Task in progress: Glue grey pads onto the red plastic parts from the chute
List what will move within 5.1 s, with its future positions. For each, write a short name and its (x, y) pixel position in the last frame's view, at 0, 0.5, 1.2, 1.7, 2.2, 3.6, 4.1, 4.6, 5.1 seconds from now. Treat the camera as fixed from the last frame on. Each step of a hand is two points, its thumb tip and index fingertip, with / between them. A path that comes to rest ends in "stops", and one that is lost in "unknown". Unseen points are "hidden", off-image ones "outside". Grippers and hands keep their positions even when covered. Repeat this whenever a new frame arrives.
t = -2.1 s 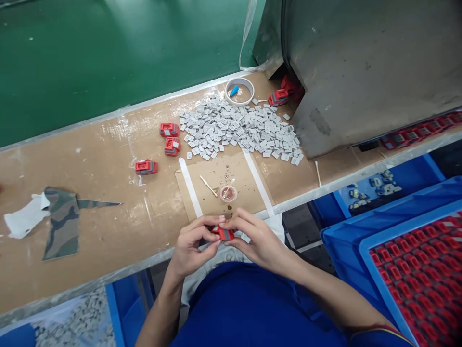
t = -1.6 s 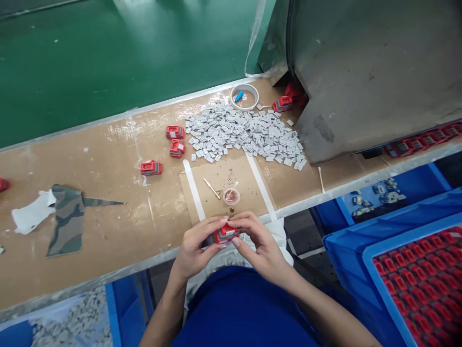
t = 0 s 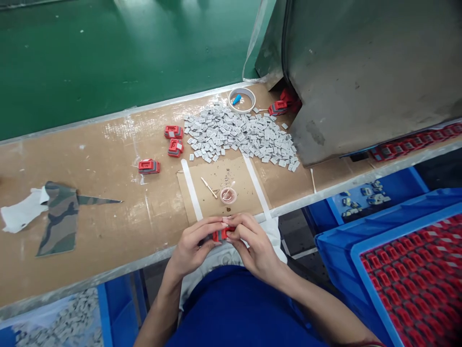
red plastic toy car body: (222, 234) (394, 168) hidden hidden hidden hidden hidden hidden hidden
red plastic toy car body: (149, 167) (149, 167) (146, 171) (181, 197) (195, 211) (210, 227) (217, 226) stops
glue applicator swab: hidden hidden hidden (226, 188) (226, 188) (238, 192) (222, 218) (220, 220) (225, 217)
right hand: (230, 235)/(231, 246) (393, 168)/(389, 176) (378, 190)/(366, 193) (283, 203)/(280, 205) (271, 199)/(268, 202) (249, 181)/(246, 189) (234, 214)/(231, 219) (231, 217)/(228, 222) (239, 214)/(235, 218)

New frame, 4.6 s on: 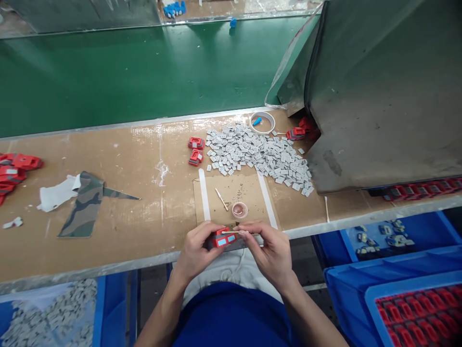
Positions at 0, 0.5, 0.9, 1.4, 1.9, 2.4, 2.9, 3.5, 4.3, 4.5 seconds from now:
red plastic toy car body: (224, 238) (224, 238) (221, 238) (218, 237) (218, 244) (222, 245) (224, 249) stops
glue applicator swab: (231, 232) (236, 230) (244, 211) (248, 210) stops
small grey pad: hidden hidden hidden hidden (272, 184) (283, 197) (230, 242) (226, 241) hidden hidden
left hand: (227, 241)/(227, 233) (225, 240)/(227, 232) (225, 241)/(225, 232) (222, 240)/(223, 232) (223, 248)/(225, 229) (225, 250)/(228, 230) (225, 252)/(231, 228) (225, 248)/(231, 239) stops
right hand: (242, 231)/(237, 235) (250, 229)/(246, 232) (250, 213)/(245, 205) (278, 181)/(271, 181) (274, 192)/(273, 191) (283, 199)/(282, 200) (229, 239)/(229, 246) (229, 239)/(231, 249) (232, 247)/(229, 257) (232, 244)/(229, 249)

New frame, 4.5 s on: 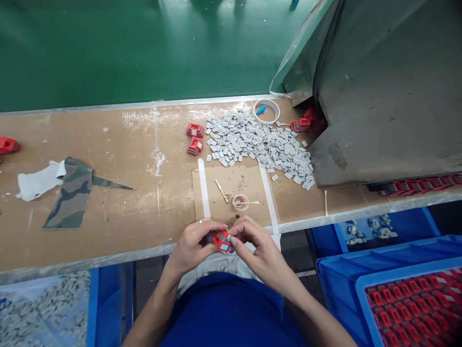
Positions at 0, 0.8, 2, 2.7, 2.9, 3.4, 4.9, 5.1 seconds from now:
red plastic toy car body: (222, 241) (218, 230) (225, 233) (225, 233) (226, 235) (224, 239) (225, 245) (267, 256)
left hand: (224, 241)/(226, 230) (222, 240)/(222, 220) (217, 239)/(218, 234) (219, 239)/(219, 236) (217, 241)/(218, 239) (223, 251)/(226, 224) (226, 259)/(233, 235) (214, 251)/(221, 226)
right hand: (232, 237)/(229, 241) (233, 237)/(225, 235) (226, 241)/(226, 225) (227, 242)/(226, 225) (229, 243)/(226, 227) (229, 249)/(233, 237) (235, 253)/(236, 258) (278, 266)/(280, 272)

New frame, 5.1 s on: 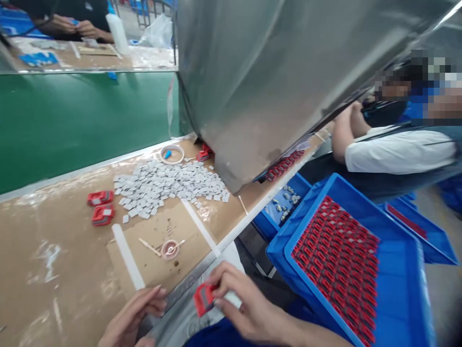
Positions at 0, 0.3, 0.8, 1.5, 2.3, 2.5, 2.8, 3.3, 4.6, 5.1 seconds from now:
red plastic toy car body: (205, 298) (281, 187) (271, 179) hidden hidden hidden hidden hidden hidden hidden
red plastic toy car body: (103, 215) (103, 215) (103, 215) (69, 281) (122, 299) (143, 296) (148, 301) (148, 304) (157, 301) (150, 305)
glue applicator swab: (176, 247) (176, 247) (176, 247) (176, 247) (176, 247) (177, 251) (172, 251) (179, 245) (156, 291) (177, 252)
right hand: (217, 301)/(218, 307) (280, 189)/(280, 195) (268, 177)/(265, 178) (252, 222)/(250, 218) (198, 247)/(197, 233) (181, 251)/(181, 238) (180, 246)/(177, 250) (186, 235)/(191, 237) (165, 284)/(167, 289) (181, 250)/(179, 250)

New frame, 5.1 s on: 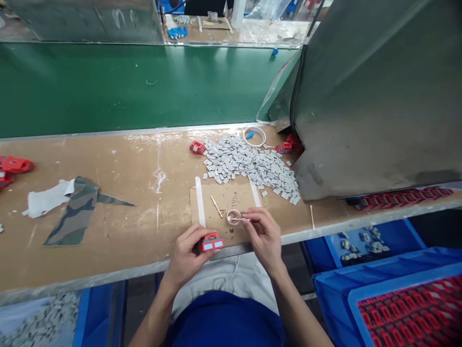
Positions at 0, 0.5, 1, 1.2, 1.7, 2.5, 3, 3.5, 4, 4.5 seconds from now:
red plastic toy car body: (212, 243) (210, 245) (212, 251) (212, 252) (214, 253) (214, 253) (218, 253) (216, 247) (216, 249) (211, 247)
small grey pad: hidden (262, 189) (244, 249) (224, 246) (218, 245) hidden hidden hidden hidden hidden
left hand: (219, 247)/(218, 235) (216, 249)/(216, 235) (216, 255)/(220, 231) (218, 260)/(217, 238) (219, 259)/(219, 243) (217, 255)/(221, 245) (221, 255)/(224, 245) (218, 254)/(220, 237) (218, 258)/(223, 238) (209, 257)/(210, 241)
right hand: (245, 220)/(242, 218) (264, 192)/(259, 194) (248, 245)/(243, 246) (224, 246)/(223, 248) (221, 245)/(220, 249) (225, 250)/(223, 260) (228, 254)/(222, 257) (224, 247)/(221, 250) (222, 250)/(228, 259) (214, 255)/(214, 235)

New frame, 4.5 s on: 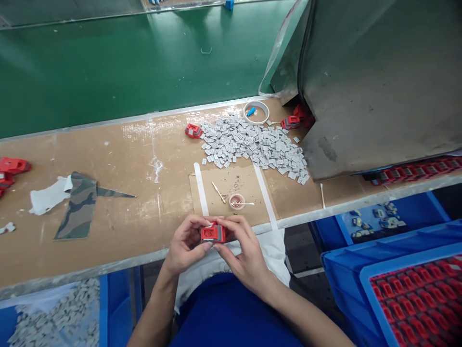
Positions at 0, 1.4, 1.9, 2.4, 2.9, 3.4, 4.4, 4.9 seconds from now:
red plastic toy car body: (213, 233) (220, 237) (249, 266) (376, 185) hidden hidden hidden hidden
red plastic toy car body: (193, 131) (193, 131) (193, 131) (193, 131) (193, 131) (181, 140) (171, 213) (214, 230)
left hand: (212, 244)/(212, 227) (219, 246)/(223, 228) (218, 257)/(225, 234) (212, 238)/(217, 231) (206, 200)/(212, 195) (189, 144)/(190, 138) (163, 214)/(177, 200) (220, 237)/(216, 218)
right hand: (217, 241)/(215, 222) (229, 242)/(223, 240) (267, 258)/(267, 269) (373, 183)/(366, 185) (391, 185)/(385, 184) (323, 220)/(313, 218) (248, 201)/(242, 202) (253, 196)/(251, 199)

